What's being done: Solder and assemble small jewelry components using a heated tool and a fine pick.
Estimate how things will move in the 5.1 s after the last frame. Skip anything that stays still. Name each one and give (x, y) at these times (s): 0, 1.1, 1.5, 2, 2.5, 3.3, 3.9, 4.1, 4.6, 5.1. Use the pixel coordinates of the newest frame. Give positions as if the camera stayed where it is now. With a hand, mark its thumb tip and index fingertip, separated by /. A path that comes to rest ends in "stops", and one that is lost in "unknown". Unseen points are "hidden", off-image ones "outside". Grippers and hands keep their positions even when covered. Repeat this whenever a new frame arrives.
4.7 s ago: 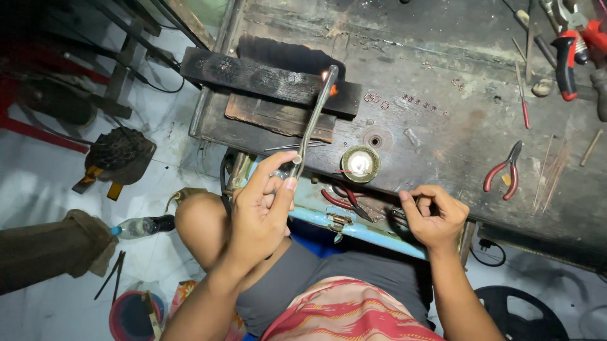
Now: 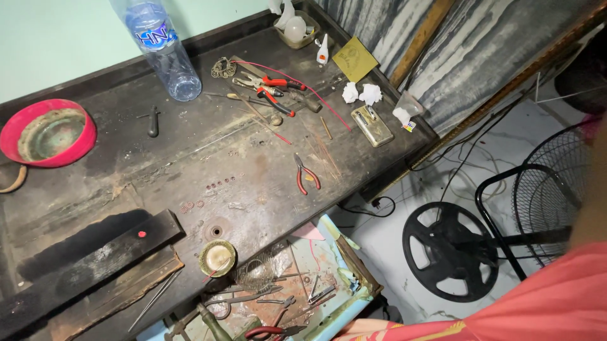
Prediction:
metal tweezers: (155, 299) (155, 299) (155, 299) (155, 299) (155, 299) (146, 271) (145, 263) (143, 265) (157, 263) (176, 252)
small copper flower ornament: (142, 234) (142, 234) (142, 234) (142, 234) (142, 234) (142, 234) (144, 237) (144, 238) (164, 235) (184, 226)

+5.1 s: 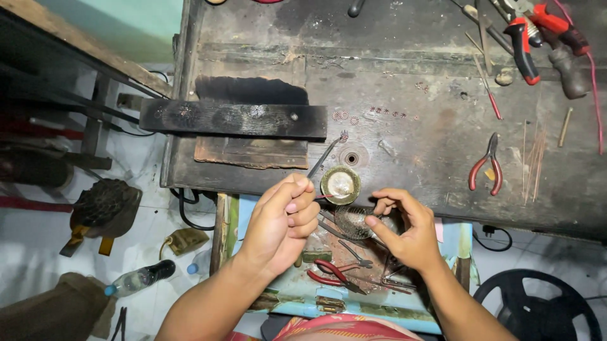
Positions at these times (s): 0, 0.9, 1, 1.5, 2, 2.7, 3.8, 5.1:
metal tweezers: (323, 157) (354, 124) (358, 118) (359, 118) (318, 160) (304, 173) stops
small copper flower ornament: (343, 135) (363, 109) stops
left hand: (305, 183)/(307, 190) (346, 136)/(341, 146) (351, 132)/(346, 141) (352, 137)/(345, 146) (309, 174)/(311, 175) (358, 284)/(369, 290) (314, 223)/(319, 219) (192, 141)/(130, 139)

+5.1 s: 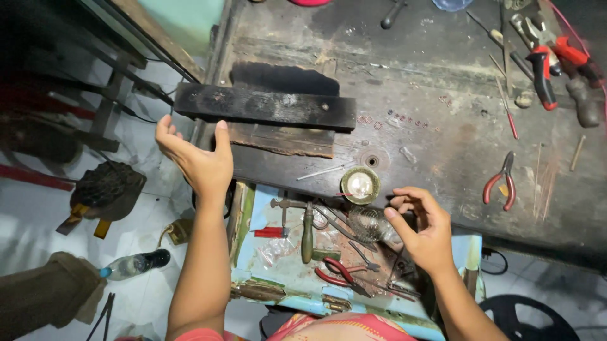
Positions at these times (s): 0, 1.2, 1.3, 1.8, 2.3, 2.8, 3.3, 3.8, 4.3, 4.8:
long charred soldering block: (265, 108) (274, 106) (276, 105) (294, 91) (299, 72) (300, 60) (303, 45) stops
scorched flat board: (280, 138) (277, 138) (280, 136) (291, 121) (298, 101) (298, 90) (298, 74) stops
left hand: (223, 126)/(167, 117) (235, 138)/(174, 112) (244, 142)/(175, 109) (274, 139)/(200, 94) (307, 118)/(228, 73) (302, 101)/(231, 63) (299, 81)/(234, 39) (292, 98)/(265, 65) (315, 129)/(313, 133) (310, 128)/(313, 133)
right hand: (387, 208)/(395, 190) (363, 127)/(385, 96) (365, 122)/(388, 91) (381, 102)/(408, 67) (322, 142)/(340, 129) (319, 131)/(321, 129) (314, 115)/(318, 112) (397, 179)/(397, 175) (426, 170)/(436, 154) (562, 308)/(561, 298)

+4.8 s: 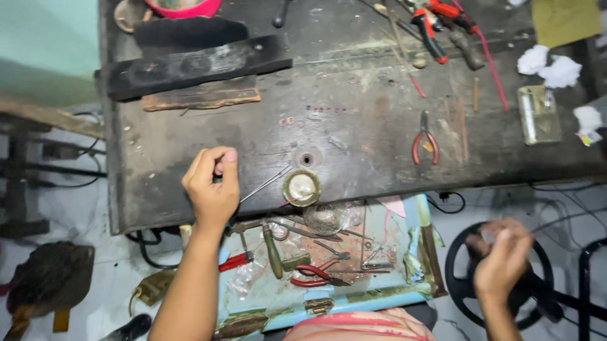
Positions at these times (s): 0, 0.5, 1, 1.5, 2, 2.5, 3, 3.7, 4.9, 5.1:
small round flux cup: (302, 187) (302, 187) (302, 187) (302, 187) (302, 187) (302, 187) (302, 187) (305, 185) (312, 178) (313, 180)
fine red-handled pick: (287, 203) (287, 203) (287, 203) (287, 203) (287, 203) (287, 203) (287, 203) (287, 203) (292, 191) (284, 185)
left hand: (228, 153)/(234, 156) (228, 154)/(234, 158) (230, 154)/(235, 157) (232, 155)/(236, 157) (232, 154)/(236, 157) (234, 156)/(237, 158) (239, 155)/(239, 156) (282, 188)/(271, 174) (282, 193)/(283, 193) (274, 188)/(273, 190)
right hand: (505, 235)/(503, 226) (452, 278)/(424, 270) (448, 278)/(427, 272) (453, 276)/(429, 259) (449, 273)/(430, 259) (504, 217)/(517, 204) (333, 169)/(334, 155) (305, 209)/(304, 158) (301, 199)/(309, 156) (301, 200)/(310, 157)

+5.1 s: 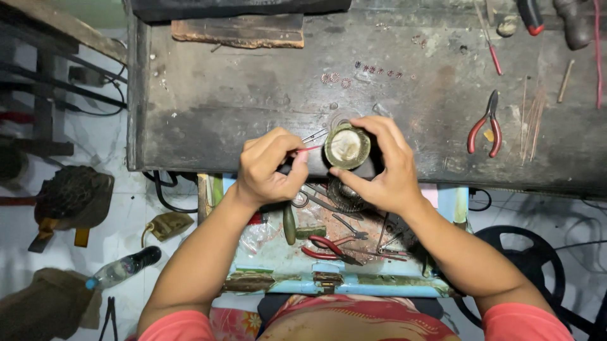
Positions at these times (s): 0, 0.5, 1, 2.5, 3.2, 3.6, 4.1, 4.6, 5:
small round flux cup: (347, 147) (351, 140) (350, 138) (351, 141) (343, 146) (339, 152) stops
fine red-handled pick: (314, 148) (308, 146) (311, 145) (309, 146) (316, 150) (321, 158) (324, 160) (324, 160) (311, 149)
left hand: (307, 149)/(305, 150) (300, 146)/(297, 151) (305, 148)/(303, 153) (303, 146)/(299, 153) (307, 150)/(305, 156) (313, 156)/(311, 160) (315, 159)/(314, 161) (316, 159)/(314, 162) (308, 148)/(307, 155)
right hand: (333, 167)/(354, 120) (334, 158)/(360, 118) (333, 159)/(362, 118) (331, 160)/(359, 119) (328, 170)/(345, 125) (328, 175)/(338, 129) stops

